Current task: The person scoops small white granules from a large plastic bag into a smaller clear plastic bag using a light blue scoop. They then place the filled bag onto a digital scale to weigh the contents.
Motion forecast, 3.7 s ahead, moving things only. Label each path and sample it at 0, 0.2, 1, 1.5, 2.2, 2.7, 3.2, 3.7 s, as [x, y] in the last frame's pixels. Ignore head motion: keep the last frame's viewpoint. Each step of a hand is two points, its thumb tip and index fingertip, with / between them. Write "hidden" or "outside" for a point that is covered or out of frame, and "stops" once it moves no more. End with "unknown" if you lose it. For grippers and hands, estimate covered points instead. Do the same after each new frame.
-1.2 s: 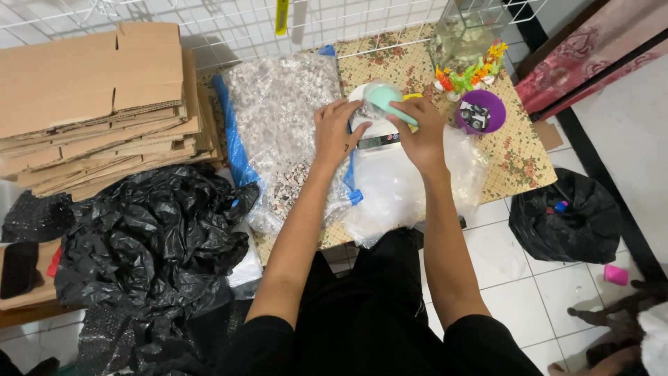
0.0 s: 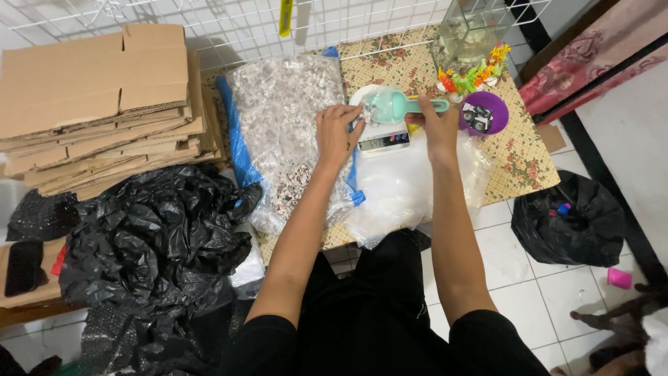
light blue plastic scoop: [400, 106] [404, 103] [435, 96] [335, 173] [439, 118] [425, 110] [405, 114] [406, 107]
small clear plastic bag: [374, 107] [371, 106] [373, 106] [372, 111] [372, 111] [383, 109] [389, 107] [391, 105]
left hand: [364, 120]/[363, 108] [365, 118]/[362, 108] [357, 119]/[355, 107] [264, 139]/[270, 132] [304, 133]/[308, 127] [382, 107]/[373, 94] [381, 96]/[385, 91] [388, 92]/[393, 85]
right hand: [420, 94]/[417, 101] [433, 95]/[425, 100] [469, 96]/[454, 98] [341, 168]/[337, 164] [479, 122]/[460, 120] [446, 108]/[441, 106] [414, 111]/[412, 107] [408, 99]/[403, 82]

